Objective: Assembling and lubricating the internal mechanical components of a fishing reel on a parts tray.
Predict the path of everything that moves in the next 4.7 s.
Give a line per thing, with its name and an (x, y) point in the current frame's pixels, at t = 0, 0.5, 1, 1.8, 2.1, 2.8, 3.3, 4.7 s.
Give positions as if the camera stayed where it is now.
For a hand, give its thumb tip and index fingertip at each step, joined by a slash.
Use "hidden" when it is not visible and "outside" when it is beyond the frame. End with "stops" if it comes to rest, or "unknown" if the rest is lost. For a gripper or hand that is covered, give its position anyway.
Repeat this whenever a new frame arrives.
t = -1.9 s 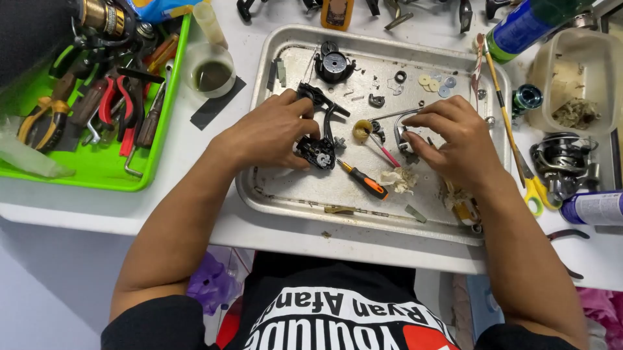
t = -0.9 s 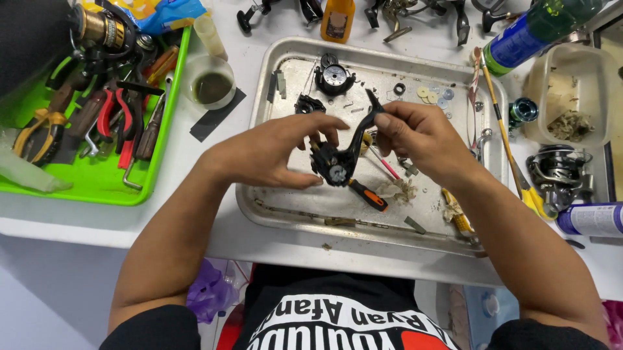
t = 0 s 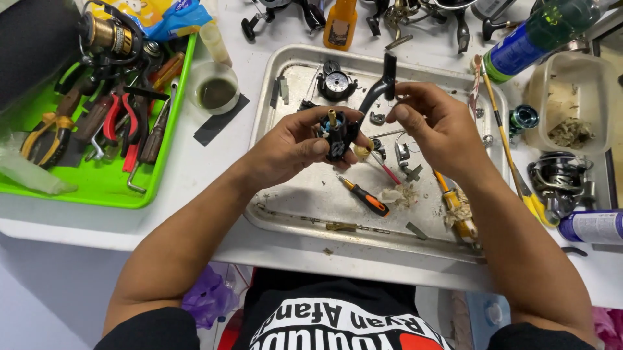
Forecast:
black fishing reel body: (340, 132) (338, 122) (332, 110) (347, 133) (348, 143) (345, 142) (339, 133) (359, 141)
pink-handled brush: (387, 171) (385, 166) (399, 141) (447, 156) (436, 182) (422, 186) (414, 188) (437, 163)
left hand: (329, 145)/(359, 112) (350, 156)/(351, 107) (341, 136)/(340, 99) (359, 161)/(356, 122) (368, 174)/(359, 134) (367, 170)/(350, 130) (362, 153)/(351, 124) (357, 142)/(365, 135)
right hand: (394, 108)/(393, 89) (393, 178)/(401, 175) (400, 147)/(398, 141) (442, 165)/(441, 149) (429, 181)/(421, 170) (417, 186)/(411, 175) (409, 183)/(405, 179) (429, 161)/(419, 156)

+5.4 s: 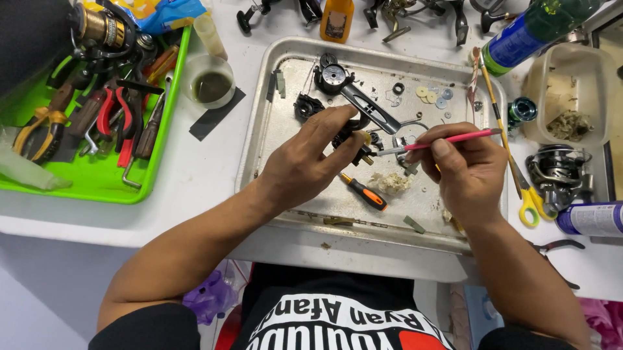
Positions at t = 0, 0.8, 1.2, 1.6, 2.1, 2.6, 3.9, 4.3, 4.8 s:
black fishing reel body: (354, 139) (358, 144) (360, 148) (363, 145) (357, 155) (358, 160) (307, 93) (313, 97) (318, 102)
pink-handled brush: (438, 142) (445, 158) (438, 153) (440, 157) (442, 155) (441, 161) (390, 153) (382, 160) (385, 157)
left hand: (358, 142)/(360, 132) (363, 170)/(367, 134) (361, 172)/(366, 137) (361, 167)/(365, 153) (355, 157)/(376, 149) (358, 169)/(379, 154) (318, 117)/(315, 77) (323, 121)/(322, 80) (330, 124)/(329, 85)
right hand: (436, 143)/(424, 139) (437, 162)/(423, 150) (433, 153)/(419, 147) (438, 159)/(428, 151) (442, 159)/(427, 149) (432, 162)/(416, 154) (392, 170)/(397, 167) (385, 176)/(389, 171) (385, 171)/(394, 166)

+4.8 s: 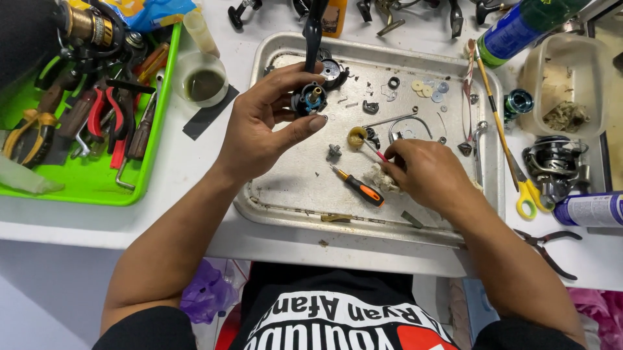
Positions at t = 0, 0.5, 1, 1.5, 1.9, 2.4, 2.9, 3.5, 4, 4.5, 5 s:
black fishing reel body: (310, 97) (312, 100) (312, 101) (311, 99) (293, 86) (299, 86) (315, 104) (321, 111) (297, 111) (301, 172) (298, 182)
crumpled stained tissue: (384, 179) (384, 179) (384, 179) (391, 182) (374, 166) (259, 176) stops
left hand: (322, 120)/(321, 80) (324, 124)/(324, 84) (325, 124)/(325, 84) (325, 122)/(323, 82) (309, 110)/(303, 68) (312, 109)/(309, 69) (329, 125)/(326, 87) (334, 133)/(332, 93) (304, 136)/(309, 101) (301, 193)/(316, 169) (298, 203)/(300, 178)
right hand: (381, 166)/(389, 161) (382, 166)/(389, 162) (382, 166)/(392, 159) (398, 193)/(387, 177) (381, 181)/(377, 170) (357, 134)/(351, 114) (485, 79)/(477, 72) (451, 123)/(457, 117) (444, 127)/(446, 114) (432, 135)/(436, 122) (434, 109)/(440, 98)

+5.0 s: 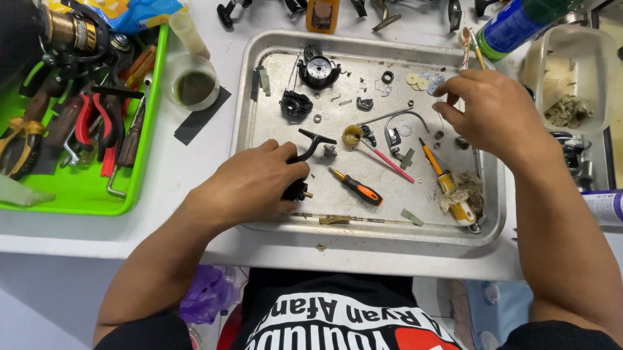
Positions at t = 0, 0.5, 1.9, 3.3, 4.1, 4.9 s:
pink-handled brush: (387, 161) (387, 161) (387, 161) (387, 161) (387, 161) (387, 137)
small black ring bearing: (386, 77) (387, 76) (388, 167) (366, 191) (363, 173) (345, 149)
left hand: (295, 207)/(298, 181) (294, 203)/(292, 178) (353, 181)/(347, 156) (367, 192)/(370, 170) (365, 181)/(369, 154) (343, 157)/(343, 131)
right hand: (434, 106)/(440, 95) (385, 81)/(398, 74) (394, 171)/(380, 158) (378, 182)/(349, 183) (385, 157)/(376, 158) (394, 153)/(394, 145)

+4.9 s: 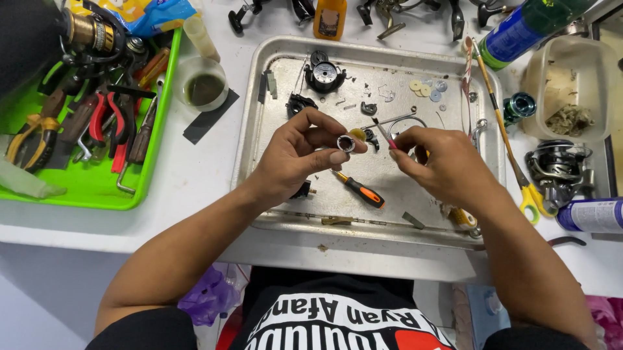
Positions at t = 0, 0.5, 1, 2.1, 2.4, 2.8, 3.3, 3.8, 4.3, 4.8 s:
pink-handled brush: (387, 138) (401, 119) (385, 127) (418, 123) (413, 177) (400, 183) (406, 183) (393, 197) (411, 191) (425, 175)
small black ring bearing: (346, 144) (337, 128) (338, 130) (341, 137) (348, 144) (349, 149) (352, 156) (349, 154) (345, 169) (354, 182)
left hand: (345, 156)/(345, 132) (328, 132)/(337, 120) (330, 135)/(340, 117) (337, 138)/(345, 124) (341, 150)/(344, 137) (346, 160)/(346, 143) (350, 168)/(352, 148) (339, 157)/(355, 145) (336, 166)/(358, 159) (346, 188)/(361, 173)
right hand: (395, 156)/(395, 149) (397, 127)/(390, 115) (375, 131)/(371, 125) (412, 123)/(404, 115) (405, 177)/(405, 166) (384, 178)/(387, 170) (387, 179)/(394, 169) (383, 190)/(381, 184) (397, 188)/(394, 181) (410, 177)/(395, 175)

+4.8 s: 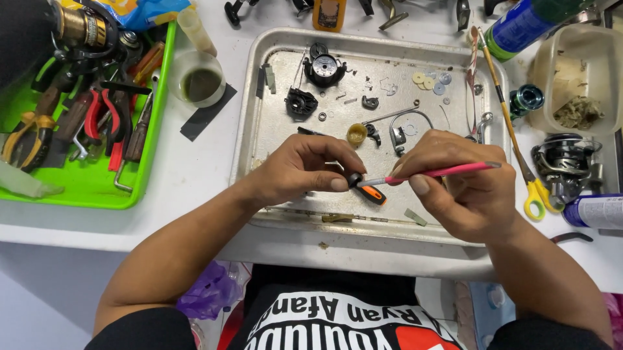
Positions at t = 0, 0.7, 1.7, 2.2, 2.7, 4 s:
pink-handled brush: (428, 174) (409, 196) (422, 184) (415, 185) (410, 206) (436, 185)
small black ring bearing: (354, 180) (358, 170) (359, 171) (358, 171) (359, 168) (353, 161)
left hand: (347, 186)/(361, 170) (352, 181)/(358, 162) (354, 182)/(356, 163) (353, 181)/(358, 162) (349, 177)/(355, 159) (348, 173)/(347, 153)
right hand: (412, 175)/(396, 173) (389, 192)/(391, 183) (395, 177)/(403, 175) (387, 182)/(396, 180) (384, 196)/(389, 185) (414, 185)/(415, 175)

